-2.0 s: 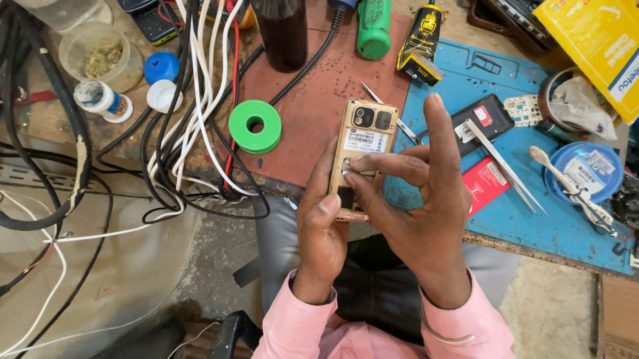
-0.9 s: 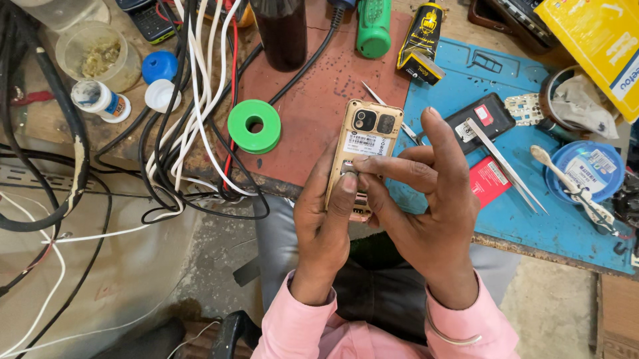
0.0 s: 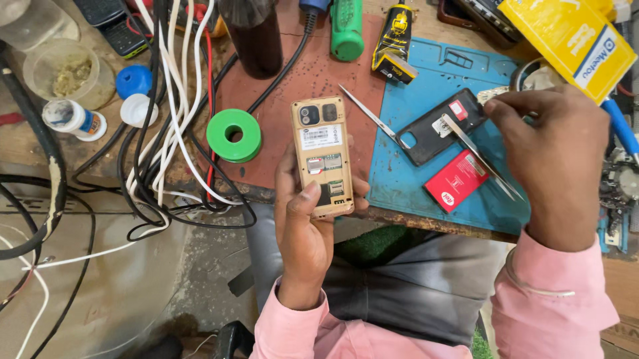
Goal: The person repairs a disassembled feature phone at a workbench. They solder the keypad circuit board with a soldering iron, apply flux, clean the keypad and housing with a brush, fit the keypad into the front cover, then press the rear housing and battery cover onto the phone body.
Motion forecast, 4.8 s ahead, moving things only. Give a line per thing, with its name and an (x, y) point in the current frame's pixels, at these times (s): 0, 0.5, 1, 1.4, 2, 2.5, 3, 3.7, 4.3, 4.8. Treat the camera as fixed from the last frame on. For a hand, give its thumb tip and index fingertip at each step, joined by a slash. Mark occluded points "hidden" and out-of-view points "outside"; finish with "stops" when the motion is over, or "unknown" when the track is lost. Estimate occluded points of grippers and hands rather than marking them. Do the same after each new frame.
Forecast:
gold feature phone body: (323, 158) (259, 174) (296, 164) (329, 154) (342, 160) (340, 159) (342, 161) (373, 214) (364, 189) (360, 194)
red SIM card: (458, 110) (457, 109) (476, 110) (358, 175) (364, 178) (359, 177) (358, 175) (362, 174) (366, 173) (359, 182)
left hand: (311, 184)/(311, 134) (257, 196)/(239, 143) (310, 196)/(263, 140) (356, 194)/(303, 140) (362, 198)/(312, 147) (362, 196)/(314, 143) (357, 193)/(324, 147) (343, 206)/(350, 178) (348, 186)/(352, 166) (344, 194)/(347, 169)
right hand: (489, 108)/(501, 102) (462, 120)/(474, 110) (461, 129)/(467, 125) (363, 191)/(366, 181) (369, 176)/(365, 161) (365, 172)/(365, 167) (365, 176)/(366, 179) (384, 197)/(376, 173) (383, 190)/(391, 168) (376, 197)/(381, 174)

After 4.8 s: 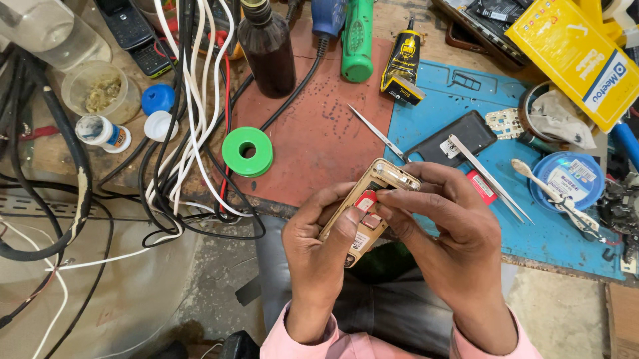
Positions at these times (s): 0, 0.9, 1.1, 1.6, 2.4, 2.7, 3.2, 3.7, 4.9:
gold feature phone body: (367, 211) (369, 212) (369, 213) (382, 224) (353, 203) (350, 205) (335, 210) (310, 201) (318, 191)
red SIM card: (365, 201) (363, 207) (362, 209) (379, 217) (369, 207) (363, 208) (345, 209) (327, 210) (329, 195)
left hand: (352, 211)/(355, 187) (351, 215)/(356, 188) (351, 217)/(356, 189) (355, 228)/(368, 196) (341, 201)/(336, 181) (337, 203)/(336, 185) (345, 206)/(356, 180) (314, 194)/(324, 176) (261, 187)/(329, 168)
right hand: (383, 215)/(388, 192) (380, 220)/(385, 197) (381, 221)/(381, 200) (398, 213)/(398, 173) (388, 210)/(391, 185) (375, 218)/(370, 189) (360, 225)/(359, 191) (455, 220)/(491, 189) (457, 178)/(481, 159)

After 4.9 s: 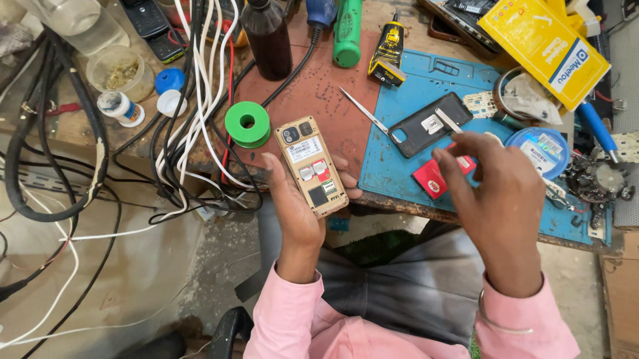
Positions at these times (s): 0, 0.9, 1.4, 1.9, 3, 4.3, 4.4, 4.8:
gold feature phone body: (312, 167) (307, 173) (263, 188) (305, 167) (331, 166) (339, 184) (344, 186) (344, 187)
red SIM card: (321, 171) (315, 176) (276, 192) (316, 172) hidden hidden hidden hidden
red phone battery: (439, 174) (439, 174) (442, 172) (433, 176) (330, 171) (341, 189) (348, 190) (349, 191)
left hand: (259, 161)/(322, 148) (244, 174)/(311, 153) (187, 195)/(269, 151) (250, 157)/(315, 143) (304, 144)/(339, 142) (327, 162)/(330, 134) (333, 164)/(336, 136) (332, 164)/(336, 137)
right hand: (437, 155)/(458, 136) (448, 179)/(469, 173) (422, 210)/(470, 161) (437, 194)/(459, 162) (339, 173)/(332, 135) (403, 132)/(447, 65) (381, 135)/(419, 68) (354, 136)/(379, 68)

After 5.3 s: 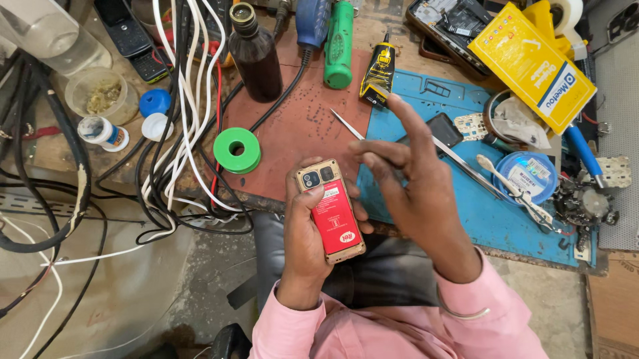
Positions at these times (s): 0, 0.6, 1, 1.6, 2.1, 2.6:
gold feature phone body: (330, 210) (320, 199) (316, 182) stops
red phone battery: (335, 217) (319, 204) (320, 183) (316, 176) stops
dark green precision screwdriver: (501, 145) (497, 145) (498, 145) (505, 162) (407, 167) (387, 165)
white long-handled tool: (516, 191) (510, 190) (515, 195) (499, 200) stops
left hand: (316, 189)/(321, 161) (350, 186)/(317, 155) (340, 199)/(337, 149) (343, 200)/(343, 173) (350, 197)/(343, 176) (350, 197)/(342, 176)
right hand: (371, 156)/(394, 99) (491, 156)/(501, 145) (498, 156)/(503, 143) (538, 153)/(548, 130) (390, 190)/(446, 151) (373, 190)/(411, 148)

